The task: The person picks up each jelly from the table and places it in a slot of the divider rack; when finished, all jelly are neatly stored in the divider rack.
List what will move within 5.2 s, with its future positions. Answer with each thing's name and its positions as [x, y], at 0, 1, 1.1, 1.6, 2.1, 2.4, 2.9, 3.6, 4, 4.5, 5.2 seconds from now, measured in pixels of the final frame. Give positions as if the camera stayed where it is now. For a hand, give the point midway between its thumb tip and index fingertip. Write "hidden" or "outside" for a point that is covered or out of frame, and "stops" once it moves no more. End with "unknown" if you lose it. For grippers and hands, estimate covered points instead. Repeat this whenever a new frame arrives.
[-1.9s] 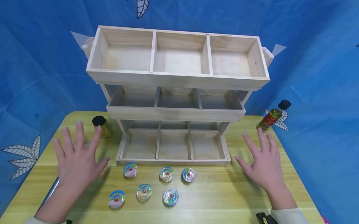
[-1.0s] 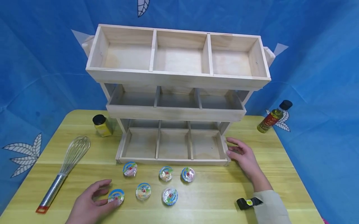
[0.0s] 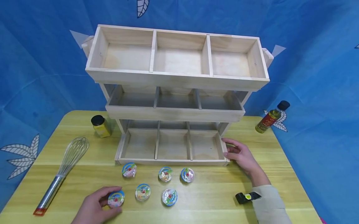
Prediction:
pink jelly cup: [116, 199] [115, 182] [113, 175] [116, 148] [136, 134] [143, 132] [149, 134] [151, 136] stops
left hand: [124, 197] [122, 180] [121, 174] [124, 147] [143, 133] [149, 131] [153, 134] [155, 137] [154, 138] [154, 138] [137, 137]

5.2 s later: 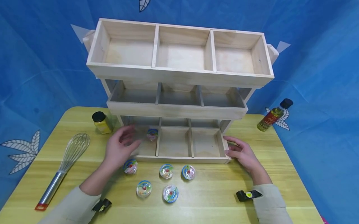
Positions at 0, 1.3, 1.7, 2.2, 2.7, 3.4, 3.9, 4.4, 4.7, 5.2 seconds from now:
pink jelly cup: [130, 167] [131, 167] [131, 167] [131, 168] [137, 169] [145, 144] [148, 144] [149, 146] stops
left hand: [138, 135] [135, 168] [136, 168] [136, 168] [140, 169] [148, 145] [151, 144] [152, 147] [153, 147] [150, 144]

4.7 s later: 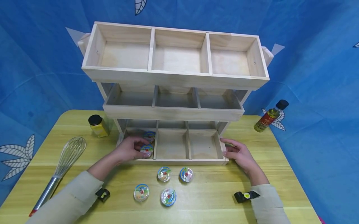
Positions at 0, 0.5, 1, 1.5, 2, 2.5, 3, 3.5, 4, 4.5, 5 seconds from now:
orange jelly cup: [141, 192] [141, 192] [141, 192] [141, 192] [141, 192] [141, 193] [142, 192] [144, 193] [146, 181] [155, 166] [169, 140]
left hand: [150, 149] [147, 147] [141, 151] [135, 173] [143, 187] [145, 192] [146, 193] [147, 193] [150, 182] [158, 166] [171, 141]

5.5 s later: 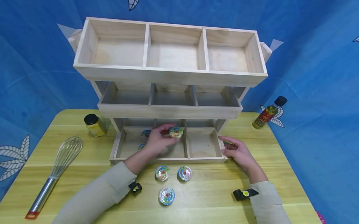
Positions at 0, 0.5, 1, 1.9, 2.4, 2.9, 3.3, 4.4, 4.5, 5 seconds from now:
left hand: [178, 133] [181, 136] [180, 136] [177, 135] [165, 145] [159, 167] [161, 172] [166, 174] stops

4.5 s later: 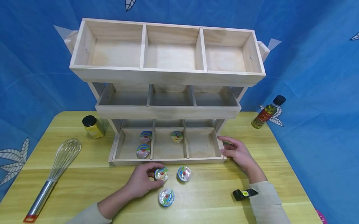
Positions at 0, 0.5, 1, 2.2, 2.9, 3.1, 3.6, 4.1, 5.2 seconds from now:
orange jelly cup: [161, 174] [161, 173] [169, 159] [178, 150] stops
left hand: [166, 175] [166, 173] [173, 160] [182, 151] [180, 149] [177, 148] [171, 169] [171, 197] [172, 195]

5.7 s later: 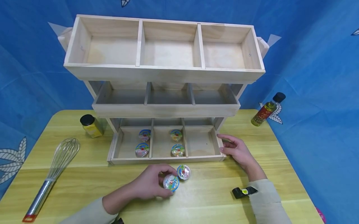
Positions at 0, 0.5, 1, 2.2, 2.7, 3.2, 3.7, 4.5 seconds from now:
pale jelly cup: [171, 182] [182, 169] [195, 147] [208, 134] stops
left hand: [176, 186] [188, 169] [199, 148] [211, 135] [211, 136] [210, 135] [208, 133] [192, 152]

